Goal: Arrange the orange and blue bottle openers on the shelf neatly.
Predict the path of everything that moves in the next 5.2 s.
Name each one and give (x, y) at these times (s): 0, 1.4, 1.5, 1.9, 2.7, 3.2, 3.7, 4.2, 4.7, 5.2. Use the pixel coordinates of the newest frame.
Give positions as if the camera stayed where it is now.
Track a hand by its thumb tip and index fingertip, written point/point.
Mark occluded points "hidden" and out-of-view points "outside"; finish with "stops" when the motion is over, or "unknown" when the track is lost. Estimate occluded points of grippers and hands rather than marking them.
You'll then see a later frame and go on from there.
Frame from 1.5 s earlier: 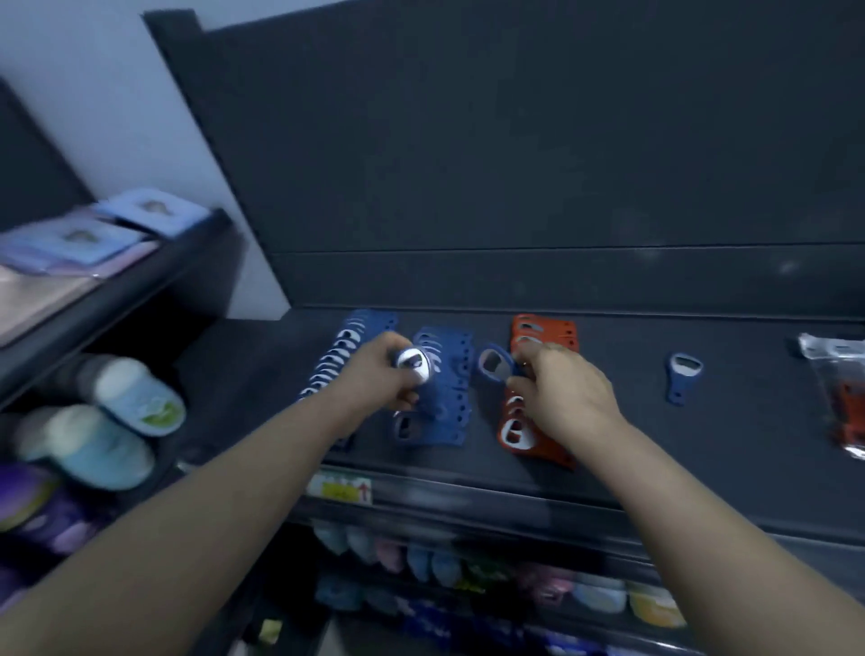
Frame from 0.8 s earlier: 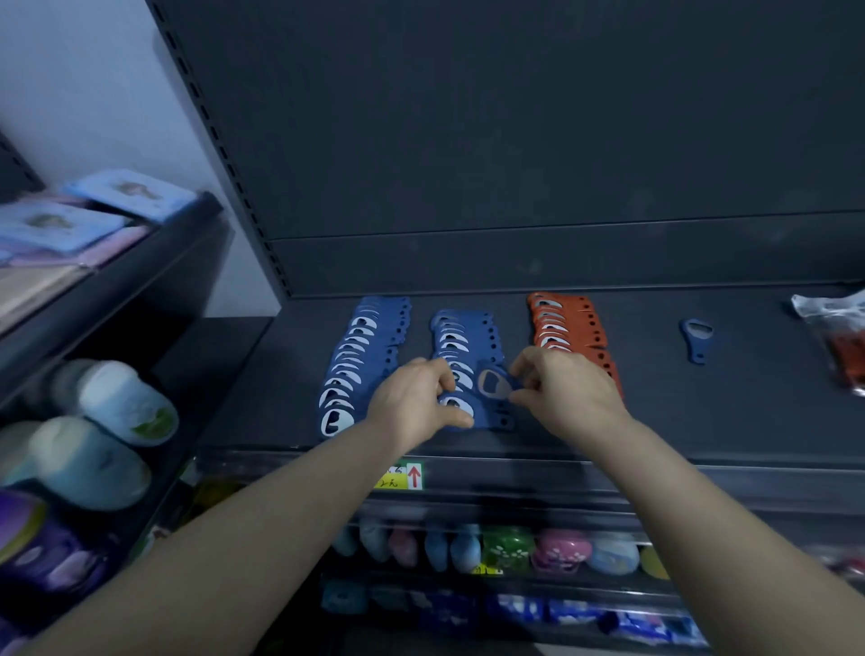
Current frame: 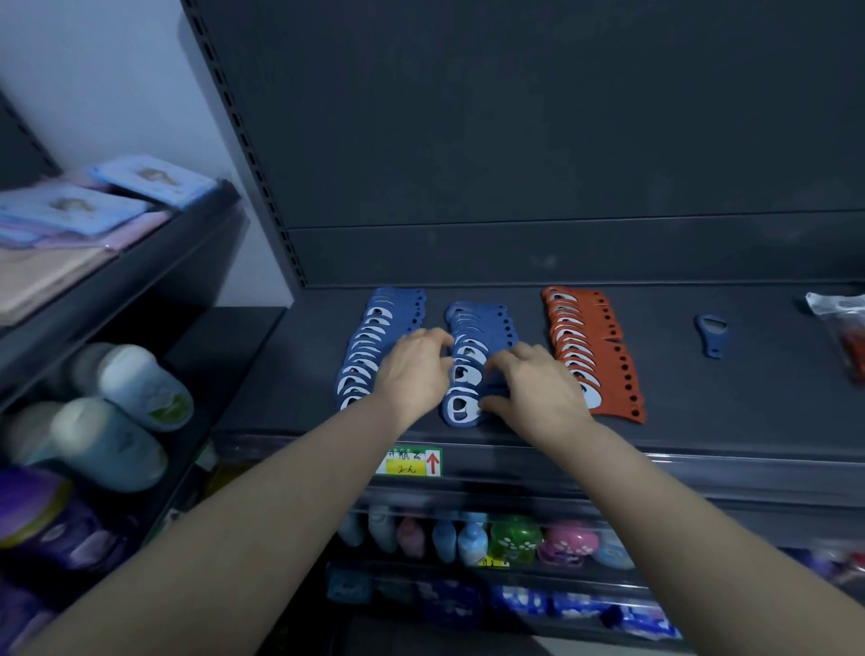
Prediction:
blue bottle opener: (712, 334) (712, 334) (712, 334) (712, 334) (712, 334) (712, 334) (712, 334) (712, 334) (719, 339) (604, 326)
left hand: (446, 350)/(447, 332) (481, 307)/(463, 288) (479, 311)/(466, 288) (485, 341)/(474, 305) (447, 376)/(460, 346) (461, 360)/(469, 338) (459, 362)/(480, 344) (552, 313)/(571, 297) (691, 331)/(688, 313) (600, 315)/(600, 313)
right hand: (480, 397)/(485, 360) (491, 315)/(498, 296) (494, 319)/(495, 299) (497, 340)/(493, 308) (482, 385)/(491, 372) (518, 370)/(509, 365) (524, 350)/(501, 332) (631, 346)/(609, 326) (760, 353)/(750, 331) (644, 348)/(638, 331)

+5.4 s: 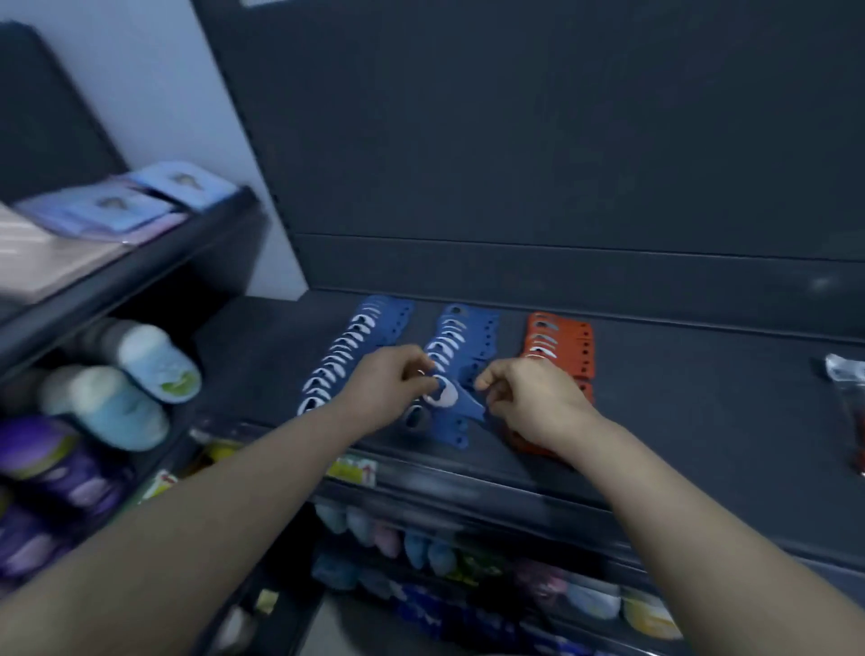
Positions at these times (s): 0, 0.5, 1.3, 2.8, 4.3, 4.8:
blue bottle opener: (454, 396) (422, 430) (383, 377) (423, 440) stops
left hand: (441, 387)/(436, 379) (409, 423)/(401, 411) (360, 365)/(359, 373) (419, 384)/(425, 362) (339, 341)/(332, 315) (434, 356)/(434, 343)
right hand: (496, 404)/(476, 388) (423, 435)/(438, 419) (433, 431)/(446, 430) (442, 392)/(460, 376) (384, 360)/(387, 334) (477, 378)/(485, 347)

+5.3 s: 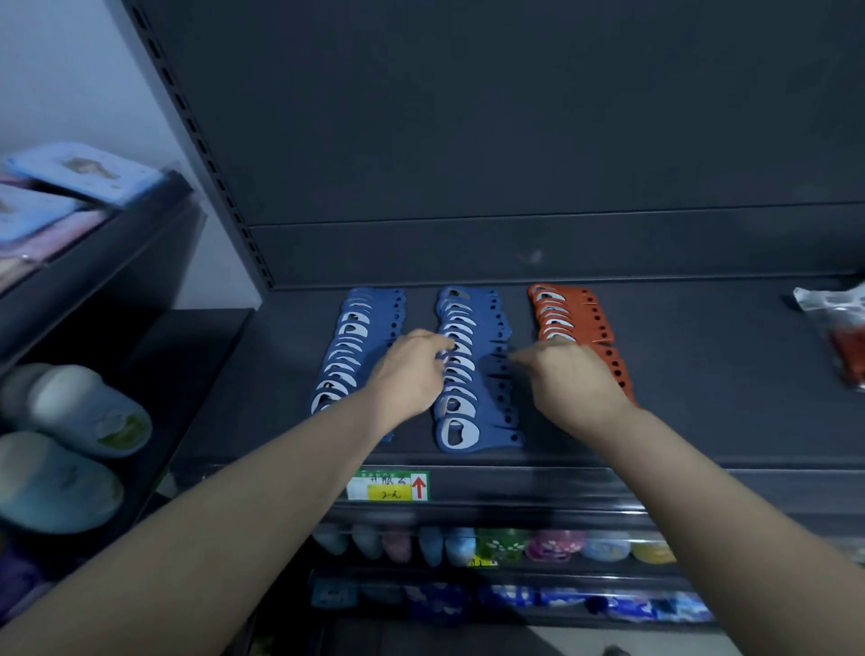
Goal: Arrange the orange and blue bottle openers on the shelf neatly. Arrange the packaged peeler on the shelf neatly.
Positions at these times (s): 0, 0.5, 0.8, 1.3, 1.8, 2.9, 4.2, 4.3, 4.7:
packaged orange peeler: hidden hidden hidden hidden outside outside (801, 307) (799, 309) (767, 295)
packaged orange peeler: hidden hidden hidden hidden outside hidden (843, 325) (842, 328) (811, 315)
left hand: (436, 355)/(449, 334) (448, 366)/(465, 349) (445, 372)/(450, 351) (431, 376)/(449, 350) (482, 353)/(494, 332) (846, 337)/(844, 339) (743, 309)/(741, 308) (761, 323)/(746, 313) outside/(859, 352)
right hand: (550, 372)/(513, 362) (531, 391)/(502, 355) (525, 393)/(500, 369) (507, 394)/(489, 384) (562, 392)/(529, 380) outside (849, 341)/(811, 328) (852, 339)/(815, 324) outside

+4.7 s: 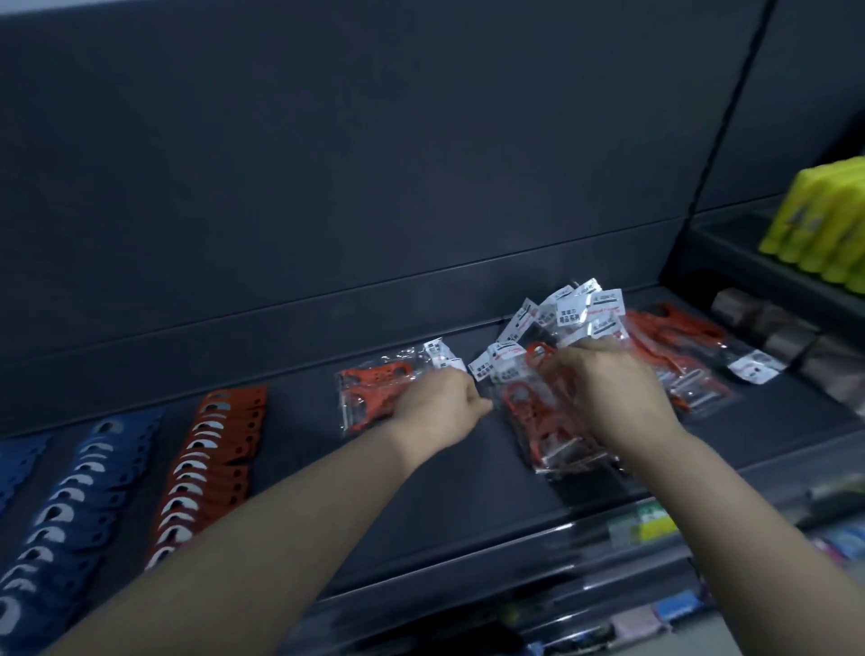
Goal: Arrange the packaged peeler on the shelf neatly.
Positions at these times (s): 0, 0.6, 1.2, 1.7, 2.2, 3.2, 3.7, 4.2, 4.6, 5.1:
packaged orange peeler: hidden (464, 353) (396, 402) stops
packaged orange peeler: (541, 422) (541, 422) (541, 422) (428, 439) (390, 447) (413, 429) (440, 433) (440, 433) (440, 433) hidden
packaged orange peeler: hidden hidden hidden (531, 408) (531, 408) (531, 408) (548, 405) (510, 379) (415, 452) (409, 431)
packaged orange peeler: hidden hidden (610, 420) (610, 420) (610, 420) (610, 420) (612, 424) (571, 440) (484, 487) (390, 490)
left hand: (490, 399)/(468, 415) (450, 376)/(458, 371) (358, 399)/(359, 391) (439, 467)/(401, 419) (390, 489)/(372, 413) (384, 381)/(361, 365) (576, 433)/(509, 419) (487, 399)/(486, 393) (389, 458)/(393, 442) (376, 462)/(365, 447)
right hand: (569, 385)/(547, 372) (587, 392)/(535, 384) (435, 435)/(434, 413) (478, 436)/(447, 405) (423, 465)/(403, 450) (482, 442)/(453, 420) (634, 442)/(578, 424) (597, 463)/(570, 427) (504, 532)/(470, 468) (395, 521)/(376, 463)

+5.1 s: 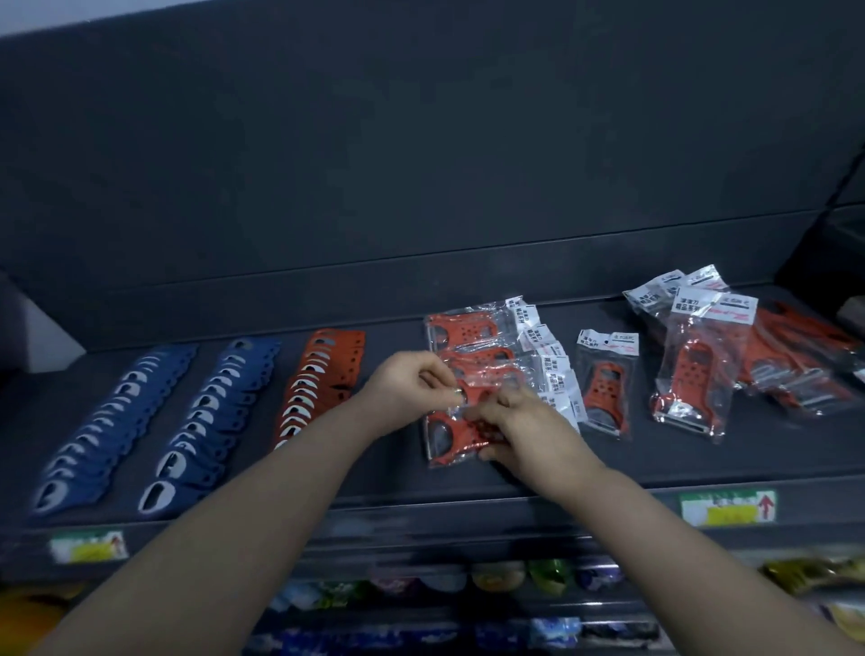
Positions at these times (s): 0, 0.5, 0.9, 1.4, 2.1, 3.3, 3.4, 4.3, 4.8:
packaged orange peeler: (466, 327) (466, 327) (466, 327) (466, 327) (466, 327) (466, 327) (466, 327) (483, 316) (477, 320)
packaged orange peeler: (492, 385) (480, 383) (472, 381) (472, 381) hidden hidden hidden hidden hidden
packaged orange peeler: (469, 433) (499, 404) (483, 408) (483, 408) hidden hidden hidden hidden hidden
packaged orange peeler: (607, 390) (610, 386) (636, 391) (658, 390) (601, 385) (486, 431) (482, 435) (479, 411) (467, 395)
left hand: (463, 403)/(455, 389) (482, 440)/(480, 388) (616, 394)/(608, 382) (680, 405)/(625, 363) (590, 397)/(573, 348) (491, 451)/(478, 373) (494, 395)/(467, 350) (456, 312)/(462, 317) (450, 310)/(471, 291)
right hand: (474, 457)/(461, 406) (626, 413)/(604, 397) (669, 415)/(641, 402) (698, 398)/(678, 373) (628, 378)/(640, 310) (523, 431)/(531, 375) (518, 424)/(524, 357) (487, 387)/(495, 342) (478, 371)/(486, 327)

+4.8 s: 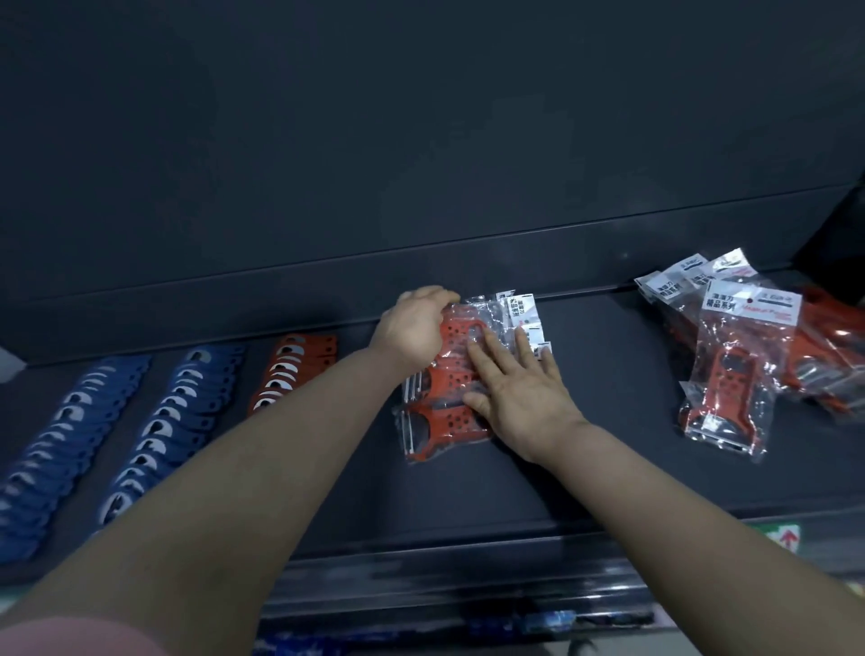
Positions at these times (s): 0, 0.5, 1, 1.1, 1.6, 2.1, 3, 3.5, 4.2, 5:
packaged orange peeler: (450, 425) (475, 432) (503, 440) (503, 440) hidden hidden hidden hidden hidden hidden
packaged orange peeler: (731, 380) (731, 380) (710, 375) (647, 389) (498, 460) (486, 451) (486, 451) (486, 451) (486, 451) hidden
packaged orange peeler: hidden hidden hidden hidden (760, 346) (760, 346) (754, 345) (683, 348) (569, 378) (518, 462)
packaged orange peeler: hidden hidden hidden hidden hidden hidden hidden (751, 343) (662, 378) (659, 404)
left hand: (431, 314)/(454, 290) (614, 370)/(615, 357) (657, 380)/(674, 390) (602, 375)/(622, 384) (472, 477)/(454, 433) (614, 402)/(607, 388) (683, 336)/(714, 347) (677, 344)/(630, 334) (555, 380)/(534, 377) (511, 458)/(492, 449)
right hand: (464, 387)/(472, 334) (703, 402)/(677, 342) (784, 411)/(742, 338) (738, 413)/(685, 368) (542, 475)/(522, 454) (715, 405)/(685, 392) (795, 351)/(751, 310) (796, 366)/(719, 333) (666, 387)/(662, 356) (696, 422)/(696, 391)

